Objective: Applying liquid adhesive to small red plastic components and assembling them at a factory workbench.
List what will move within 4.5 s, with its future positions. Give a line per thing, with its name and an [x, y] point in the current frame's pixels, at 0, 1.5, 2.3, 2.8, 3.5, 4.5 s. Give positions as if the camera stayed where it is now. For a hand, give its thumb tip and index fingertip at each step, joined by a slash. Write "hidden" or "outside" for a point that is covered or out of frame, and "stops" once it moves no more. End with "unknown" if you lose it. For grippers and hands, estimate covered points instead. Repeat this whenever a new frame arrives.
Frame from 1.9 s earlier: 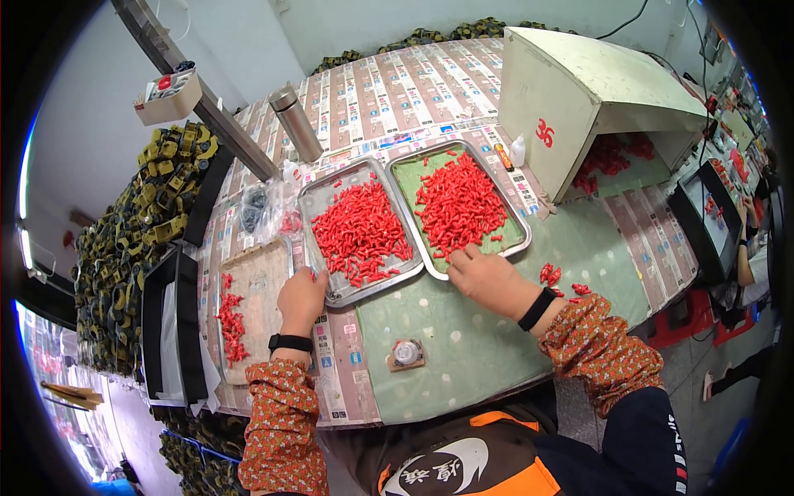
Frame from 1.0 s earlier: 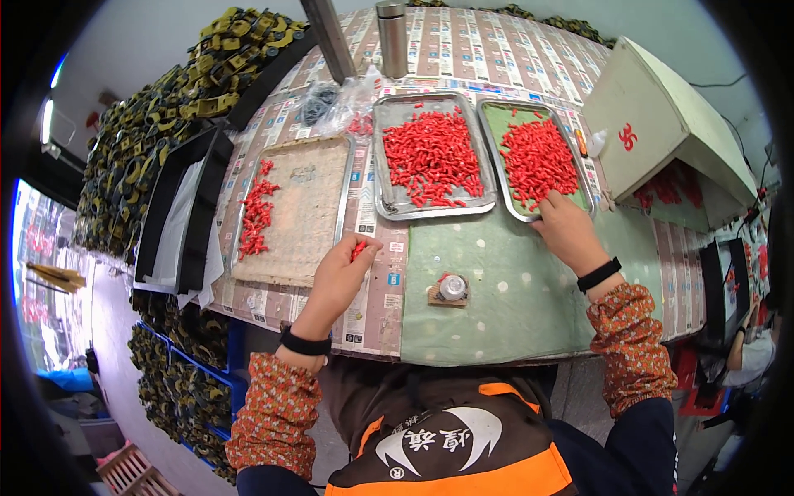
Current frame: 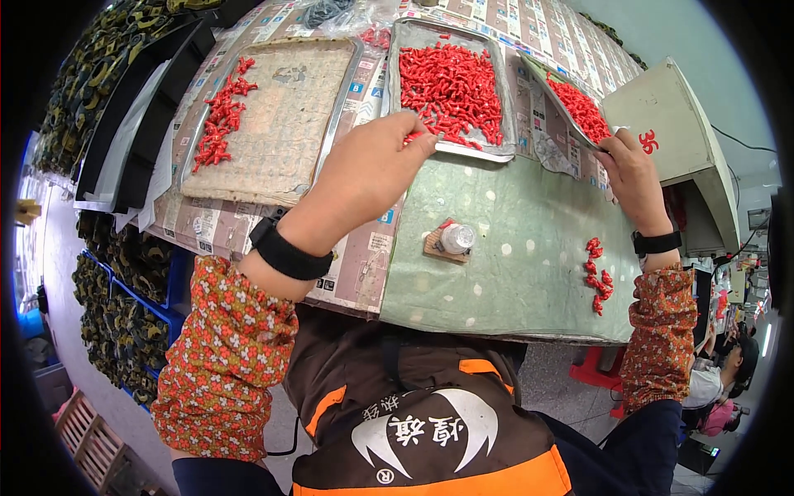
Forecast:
green-lined metal tray of red parts: [571, 109] [561, 122] stops
red plastic figure body: [411, 138] hidden hidden [356, 252] [431, 320] [418, 312]
small red plastic limb: hidden hidden hidden [521, 298] [463, 325] [466, 312]
clear plastic scrap: [555, 154] [515, 83] [216, 15] hidden hidden hidden
left hand: [426, 140]/[413, 147] [463, 96]/[465, 93] [245, 36]/[241, 40] [382, 259]/[391, 245] [457, 328]/[456, 316] [422, 317]/[432, 297]
right hand: [602, 155]/[604, 150] [550, 182]/[549, 178] [569, 290]/[568, 274] [517, 314]/[531, 285] [467, 338]/[472, 309] [477, 316]/[475, 314]

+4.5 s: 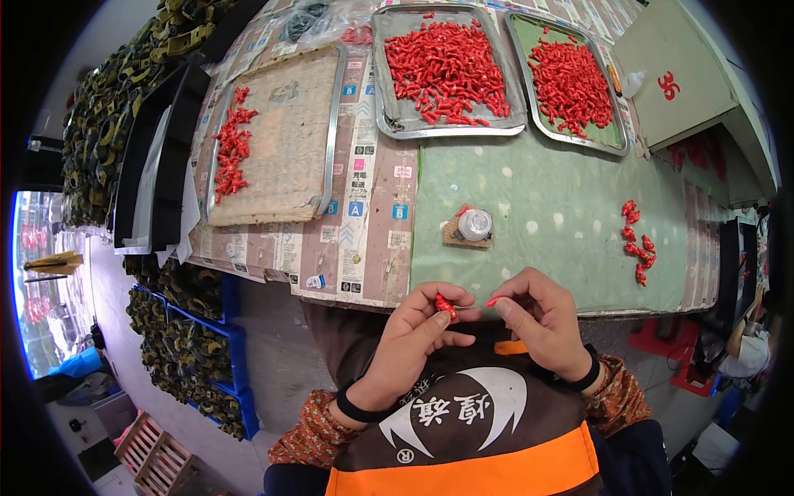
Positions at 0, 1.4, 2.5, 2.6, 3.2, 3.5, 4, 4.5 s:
red plastic figure body: [444, 306] [442, 299] [453, 311] [453, 312] [456, 312] [459, 315] stops
small red plastic limb: [493, 301] [498, 230] [468, 313] stops
left hand: [448, 310]/[458, 289] [439, 307]/[442, 289] [454, 325]/[439, 308] [455, 326]/[439, 310] [456, 323]/[446, 311] [458, 325]/[451, 314] stops
right hand: [503, 304]/[502, 302] [510, 232]/[513, 234] [483, 314]/[482, 316] [482, 317]/[480, 319] [477, 315]/[479, 319] [476, 317]/[479, 320] [475, 319]/[485, 325] [474, 319]/[486, 326]

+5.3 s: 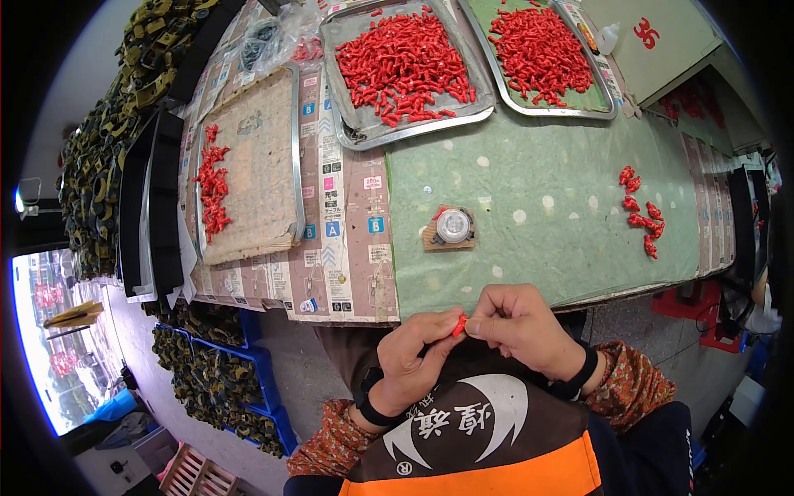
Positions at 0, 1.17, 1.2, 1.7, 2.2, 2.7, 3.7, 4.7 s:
red plastic figure body: [459, 326] [452, 328] [452, 325] [440, 312] [435, 307] [434, 306] [430, 309] [443, 326]
small red plastic limb: hidden [466, 326] [467, 322] [477, 235] [472, 228] [487, 233] [464, 292] [450, 330]
left hand: [456, 336]/[453, 325] [451, 338]/[440, 323] [451, 337]/[440, 321] [439, 322]/[428, 304] [434, 319]/[426, 298] [432, 318]/[425, 299] [431, 321]/[420, 303] [448, 335]/[429, 327]
right hand: [467, 324]/[484, 332] [473, 325]/[482, 332] [475, 323]/[483, 330] [492, 241]/[502, 240] [489, 232]/[496, 228] [499, 228]/[503, 243] [477, 294]/[484, 295] [462, 334]/[470, 335]

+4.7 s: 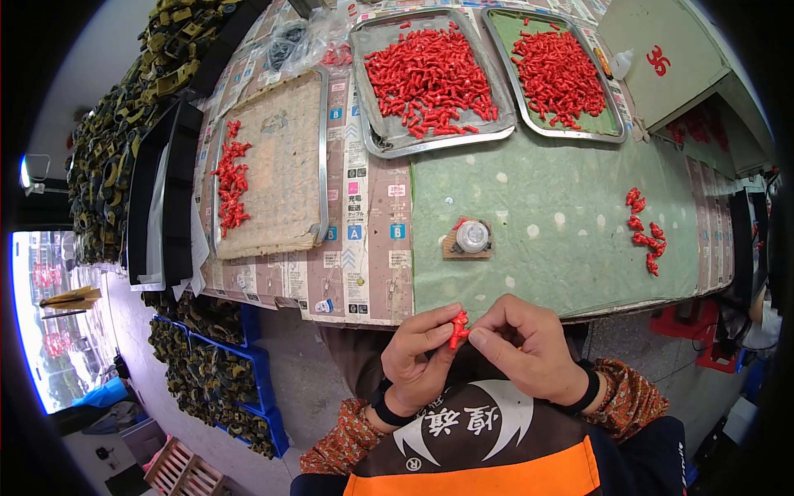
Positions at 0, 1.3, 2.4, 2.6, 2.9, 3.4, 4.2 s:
red plastic figure body: [458, 330] [465, 334] [468, 334] [469, 338] [471, 342] stops
left hand: [461, 339]/[446, 330] [455, 341]/[457, 333] [466, 344]/[462, 329] [466, 348]/[465, 332] [466, 349]/[466, 337] stops

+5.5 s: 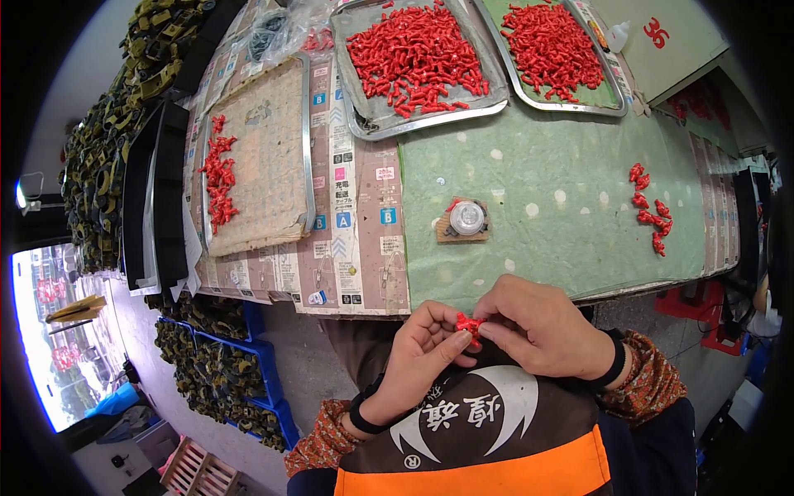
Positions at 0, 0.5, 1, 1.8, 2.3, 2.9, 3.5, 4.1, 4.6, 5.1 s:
red plastic figure body: [466, 327] [469, 332] [468, 332] [467, 340] stops
small red plastic limb: [475, 326] [478, 328] [478, 332] [474, 345] stops
left hand: [465, 334]/[460, 321] [465, 339]/[462, 329] [465, 342]/[461, 328] [457, 352]/[461, 344] stops
right hand: [489, 332]/[489, 319] [489, 334]/[492, 325] [489, 338]/[491, 327] [481, 346]/[487, 343] stops

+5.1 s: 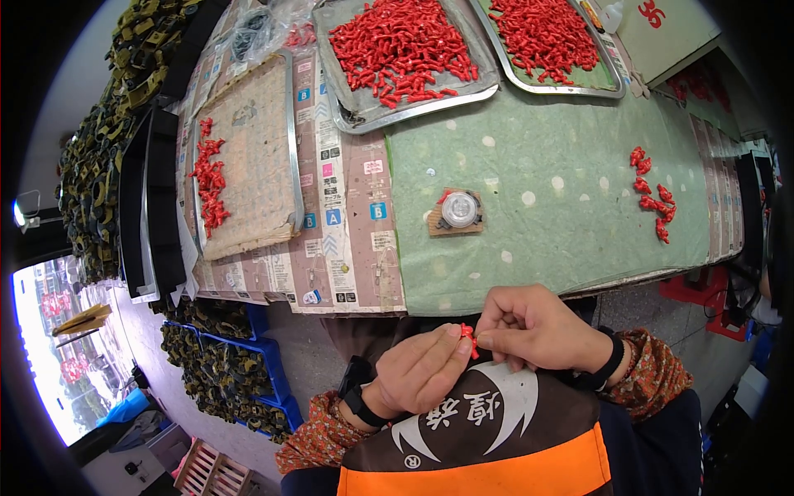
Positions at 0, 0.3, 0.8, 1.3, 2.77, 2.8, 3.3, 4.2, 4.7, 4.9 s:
red plastic figure body: [469, 339] [457, 328] [452, 323] [438, 330] [450, 326] stops
small red plastic limb: [474, 342] [465, 332] [460, 333] [444, 342] [459, 320] [459, 320] [465, 319] [465, 322] stops
left hand: [459, 351]/[462, 342] [456, 338]/[448, 317] [438, 324]/[454, 314] [432, 331]/[452, 325] [444, 332]/[439, 317] [444, 332]/[440, 318] [451, 329]/[451, 313] [447, 331]/[437, 310] [433, 319]/[443, 293] [439, 324]/[454, 309]
right hand: [479, 339]/[490, 342] [489, 325]/[497, 330] [469, 342]/[478, 329] [460, 356]/[462, 334] [473, 328]/[474, 315] [474, 327]/[475, 315] [477, 326]/[481, 316] [475, 337]/[476, 320] stops

